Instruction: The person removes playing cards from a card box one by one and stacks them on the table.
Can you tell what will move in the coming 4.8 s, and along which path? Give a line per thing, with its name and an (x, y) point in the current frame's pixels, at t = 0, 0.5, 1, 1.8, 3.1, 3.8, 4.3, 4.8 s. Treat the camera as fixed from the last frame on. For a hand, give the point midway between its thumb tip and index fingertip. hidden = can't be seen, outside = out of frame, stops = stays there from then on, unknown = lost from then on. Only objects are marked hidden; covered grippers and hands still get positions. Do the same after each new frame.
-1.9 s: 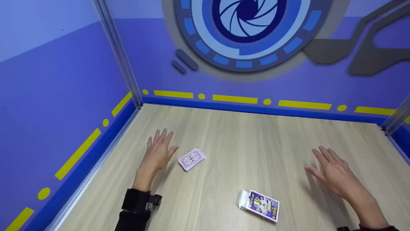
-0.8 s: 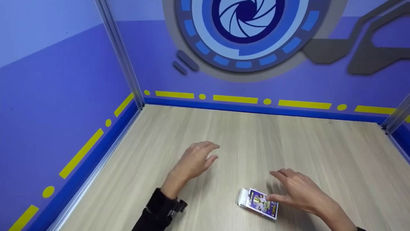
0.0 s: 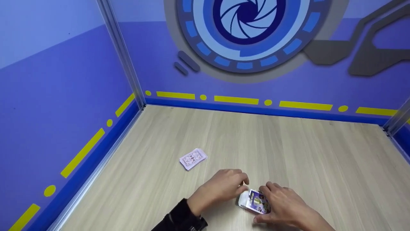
purple card box: (259, 203) (258, 203) (257, 190) (258, 172) stops
left hand: (249, 188) (251, 196) (247, 184) (247, 167) (245, 163) (241, 156) (241, 170) (241, 169)
right hand: (259, 208) (262, 209) (260, 195) (258, 176) (257, 175) stops

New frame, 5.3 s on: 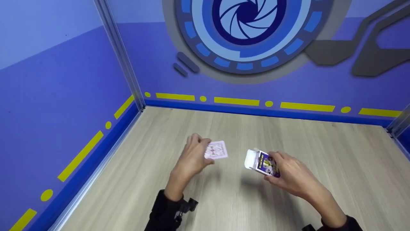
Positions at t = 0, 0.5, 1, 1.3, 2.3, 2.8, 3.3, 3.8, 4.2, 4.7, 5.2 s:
purple card box: (266, 164) (269, 162) (269, 162) (269, 163) (267, 164) (267, 164) (266, 165) (267, 164) (264, 166) (257, 173) (255, 175)
pink-backed playing card: (215, 150) (194, 153) (197, 158) (198, 159) (203, 156) (204, 156) (204, 156) (199, 159) stops
left hand: (214, 154) (193, 160) (192, 166) (194, 166) (203, 161) (198, 160) (199, 161) (204, 151) (238, 160) (243, 173) (243, 174)
right hand: (268, 168) (271, 166) (270, 167) (270, 168) (269, 169) (269, 169) (269, 169) (268, 168) (264, 169) (256, 176) (254, 178)

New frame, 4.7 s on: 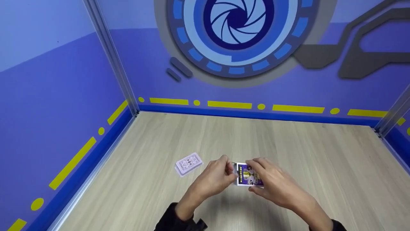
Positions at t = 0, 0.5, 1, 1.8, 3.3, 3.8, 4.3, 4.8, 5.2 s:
purple card box: (250, 175) (248, 177) (248, 177) (254, 171) (266, 161) (263, 163) stops
pink-backed playing card: hidden hidden (233, 180) (232, 168) (190, 145) (191, 154) (192, 159) stops
left hand: (236, 175) (236, 176) (236, 176) (233, 167) (192, 149) (192, 159) (193, 165) stops
right hand: (249, 178) (247, 180) (247, 180) (252, 175) (265, 165) (263, 167) stops

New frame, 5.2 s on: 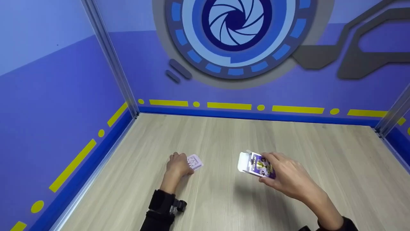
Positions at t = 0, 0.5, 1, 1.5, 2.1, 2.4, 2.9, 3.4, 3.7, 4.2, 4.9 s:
purple card box: (261, 166) (260, 165) (260, 165) (260, 166) (256, 173) (254, 177) (252, 179) (251, 178) (253, 176) (256, 172) (254, 175)
left hand: (192, 170) (191, 170) (193, 160) (226, 151) (241, 170) (241, 177) (240, 179) (238, 178) (237, 174) (235, 165) (237, 179)
right hand: (262, 170) (262, 170) (261, 169) (260, 170) (255, 177) (254, 181) (252, 183) (250, 182) (252, 180) (254, 176) (252, 179)

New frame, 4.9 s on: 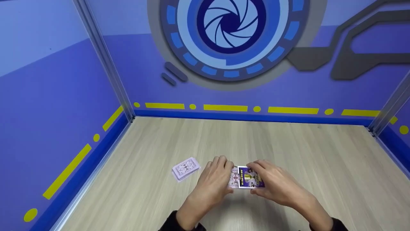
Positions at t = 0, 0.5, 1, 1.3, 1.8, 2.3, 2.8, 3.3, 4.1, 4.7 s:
purple card box: (251, 177) (255, 171) (261, 165) (261, 164) (259, 165) (259, 167) (258, 168) (258, 167) (259, 167) (261, 164)
pink-backed playing card: (234, 177) (222, 166) (195, 149) (187, 153) (186, 157) (188, 162) (188, 163) (189, 165) (190, 165) hidden
left hand: (235, 181) (222, 169) (195, 154) (188, 157) (188, 163) (189, 167) (189, 169) (188, 174) (189, 170) (214, 151)
right hand: (250, 181) (255, 174) (261, 168) (261, 167) (259, 169) (259, 170) (258, 171) (259, 171) (259, 171) (260, 167)

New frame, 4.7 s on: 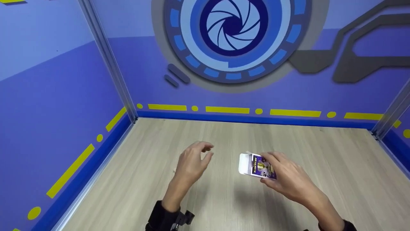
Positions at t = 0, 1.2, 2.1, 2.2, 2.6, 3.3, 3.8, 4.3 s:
purple card box: (262, 166) (253, 177) (255, 176) (256, 175) (260, 171) (259, 173) (267, 163) (267, 163)
pink-backed playing card: hidden hidden (238, 175) (238, 174) (237, 171) (235, 172) (204, 153) (187, 153)
left hand: (215, 152) (240, 177) (236, 176) (236, 174) (235, 168) (236, 175) (205, 155) (189, 157)
right hand: (262, 169) (253, 180) (254, 179) (254, 178) (258, 175) (257, 176) (265, 167) (266, 167)

